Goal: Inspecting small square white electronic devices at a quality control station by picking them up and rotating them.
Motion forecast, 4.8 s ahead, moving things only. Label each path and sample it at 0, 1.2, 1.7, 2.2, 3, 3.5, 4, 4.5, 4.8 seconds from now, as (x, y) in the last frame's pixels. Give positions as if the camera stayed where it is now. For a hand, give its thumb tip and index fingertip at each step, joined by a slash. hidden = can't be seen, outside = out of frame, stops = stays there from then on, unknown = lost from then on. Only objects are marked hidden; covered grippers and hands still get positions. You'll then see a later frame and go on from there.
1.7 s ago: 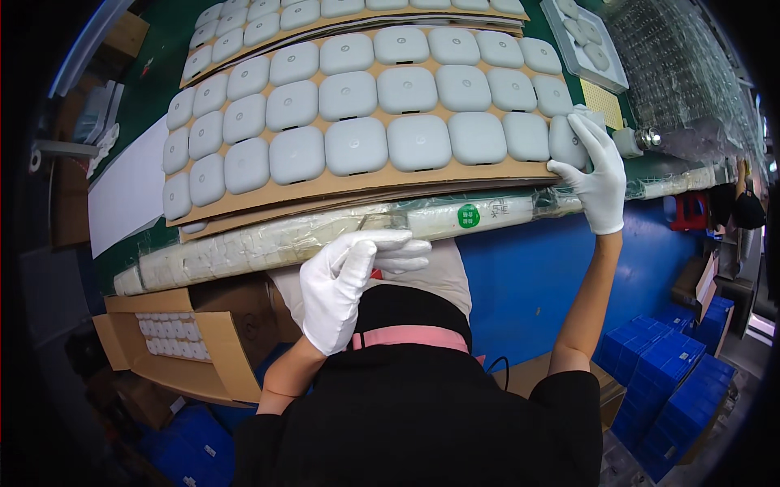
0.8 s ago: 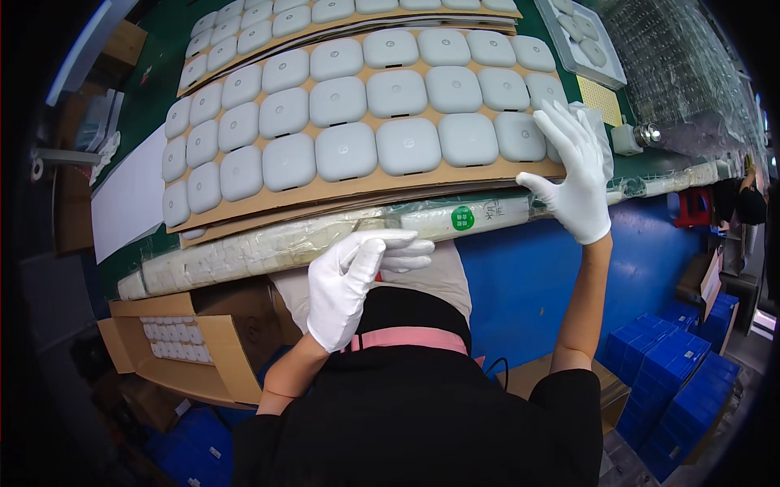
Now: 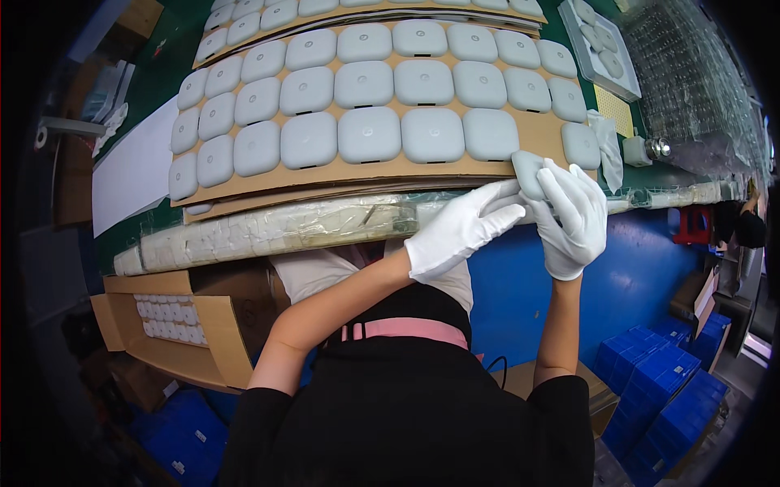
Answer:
white square device shell: (534, 177) (499, 221) (493, 229) (484, 231) (483, 185) (490, 205) (553, 139) (546, 139) (542, 139)
white square device shell: (491, 134) (491, 134) (491, 134) (491, 134) (491, 134) (491, 134) (491, 134) (493, 136) (494, 168)
left hand: (515, 210)/(525, 192) (468, 219)/(492, 211) (463, 225)/(478, 224) (457, 225)/(466, 239) (423, 175)/(461, 234) (480, 208)/(479, 205) (475, 201)/(497, 208) (465, 198)/(485, 198) (458, 191)/(476, 183)
right hand: (532, 199)/(543, 173) (469, 259)/(549, 182) (466, 285)/(492, 197) (463, 278)/(476, 195) (533, 179)/(477, 171) (501, 238)/(493, 183) (563, 167)/(564, 115) (514, 162)/(511, 111) (510, 187)/(508, 141)

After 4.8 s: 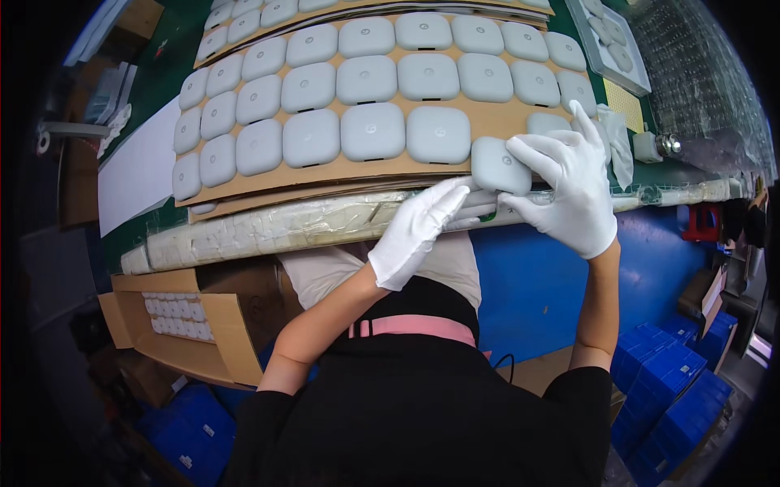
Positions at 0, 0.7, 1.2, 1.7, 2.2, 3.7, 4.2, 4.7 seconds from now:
white square device shell: (501, 166) (497, 200) (501, 213) (504, 231) (495, 232) (506, 188) (472, 225) (510, 140)
left hand: (462, 193)/(481, 183) (473, 185)/(498, 195) (481, 220)/(489, 211) (486, 251)/(497, 221) (471, 231)/(484, 218) (438, 206)/(487, 248) (452, 229)/(471, 232) (423, 207)/(461, 211)
right hand: (517, 188)/(514, 141) (498, 231)/(492, 202) (513, 241)/(522, 204) (547, 243)/(556, 183) (504, 286)/(526, 176) (570, 148)/(480, 161) (467, 274)/(451, 207) (509, 178)/(499, 108)

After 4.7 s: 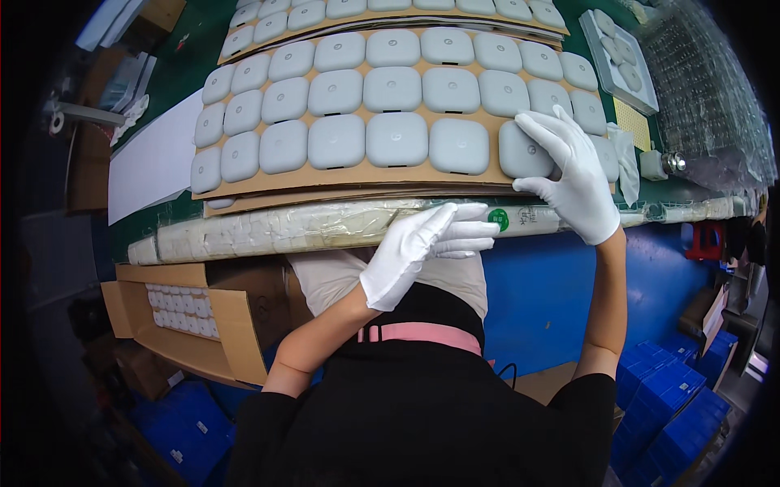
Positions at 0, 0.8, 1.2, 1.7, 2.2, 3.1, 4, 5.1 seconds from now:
white square device shell: (526, 150) (514, 150) stops
white square device shell: (459, 146) (454, 164) (453, 180) (478, 201) (465, 215) (471, 200) (473, 193) (453, 147)
left hand: (454, 205)/(484, 212) (402, 198)/(435, 192) (411, 188)/(439, 183) (446, 239)/(447, 208) (432, 236)/(443, 209) (416, 201)/(458, 245) (392, 215)/(438, 271) (361, 210)/(407, 209)
right hand: (526, 184)/(522, 120) (467, 182)/(450, 136) (460, 205)/(443, 157) (467, 223)/(475, 160) (444, 264)/(486, 153) (524, 161)/(433, 165) (549, 142)/(444, 157) (452, 178)/(429, 119)

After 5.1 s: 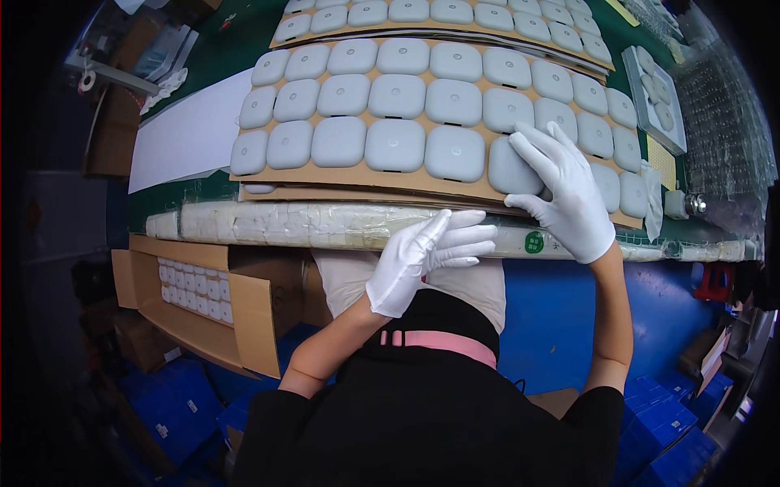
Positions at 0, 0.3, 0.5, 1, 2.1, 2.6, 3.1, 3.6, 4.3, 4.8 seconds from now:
white square device shell: (455, 153) (455, 153) (453, 156) (451, 185) (472, 211) (467, 220) (483, 224) (487, 203) (485, 201) (450, 216)
left hand: (443, 212)/(478, 218) (421, 217)/(454, 216) (409, 213)/(444, 209) (397, 205)/(428, 192) (447, 247)/(443, 225) (443, 236)/(446, 208) (447, 230)/(467, 218) (428, 209)/(477, 226) (430, 225)/(472, 261) (423, 229)/(430, 229)
right hand: (522, 195)/(516, 139) (501, 192)/(501, 139) (463, 186)/(456, 135) (456, 212)/(441, 162) (427, 268)/(427, 202) (566, 205)/(514, 154) (552, 198)/(506, 156) (527, 182)/(446, 181) (555, 165)/(453, 157) (438, 250)/(433, 179)

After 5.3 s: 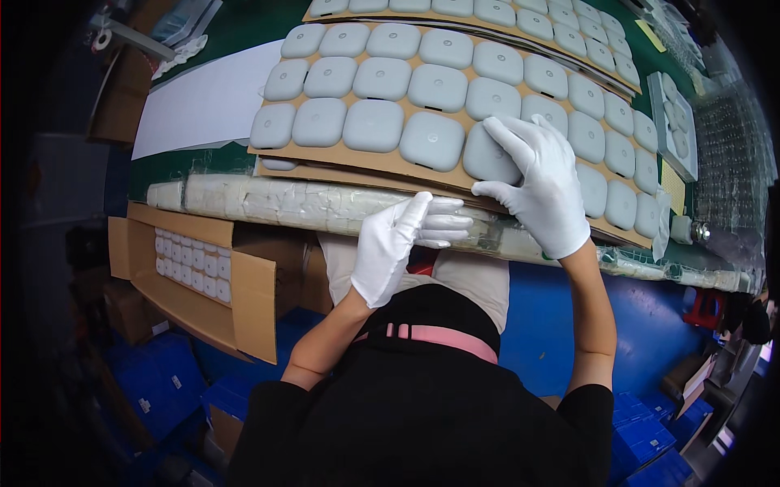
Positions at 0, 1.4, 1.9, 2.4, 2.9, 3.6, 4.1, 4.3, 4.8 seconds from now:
white square device shell: (431, 141) (417, 177) (434, 193) (442, 199) (446, 205) (448, 210) (455, 205) (459, 202) (410, 237)
left hand: (426, 196)/(453, 209) (406, 209)/(403, 187) (417, 230)/(401, 203) (417, 231)/(423, 200) (421, 225)/(438, 224) (382, 236)/(422, 278) (364, 237)/(399, 289) (371, 235)/(406, 272) (407, 228)/(414, 210)
right hand: (495, 183)/(494, 122) (423, 192)/(405, 162) (440, 211)/(434, 158) (479, 217)/(454, 173) (482, 194)/(465, 157) (519, 148)/(426, 168) unknown

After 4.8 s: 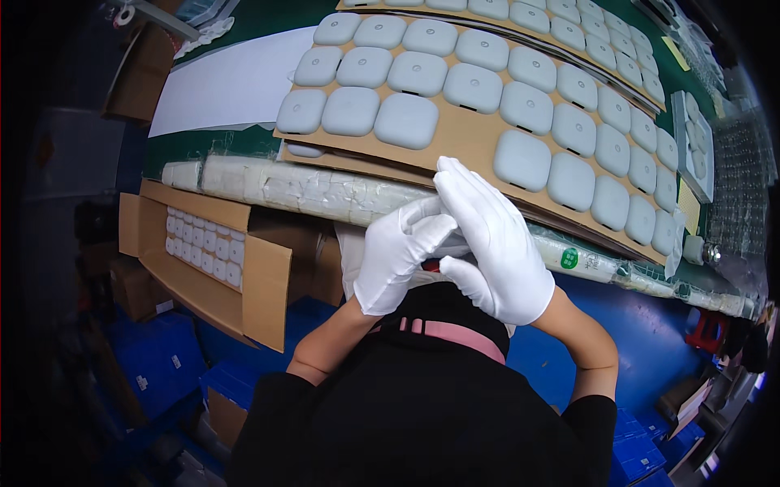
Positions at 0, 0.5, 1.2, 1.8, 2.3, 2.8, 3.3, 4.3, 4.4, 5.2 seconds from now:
white square device shell: (448, 231) (460, 171) (457, 136) (445, 134) stops
white square device shell: (406, 121) (406, 121) (406, 121) (400, 123) (398, 150) (406, 181) (411, 203) (441, 206) (439, 210) (449, 197)
left hand: (448, 222)/(453, 205) (430, 194)/(435, 170) (378, 173)/(400, 163) (347, 171)/(369, 165) (361, 169)/(371, 168) (373, 214)/(356, 196) (376, 220)/(367, 194) (396, 225)/(407, 216) (404, 229)/(409, 216) (370, 258)/(404, 259)
right hand: (440, 262)/(441, 182) (462, 209)/(456, 134) (456, 158)/(457, 102) (409, 136)/(403, 101) (392, 141)/(378, 117) (396, 180)/(371, 136) (402, 232)/(381, 167) (439, 193)/(422, 146) (424, 207)/(400, 163) (500, 143)/(402, 162)

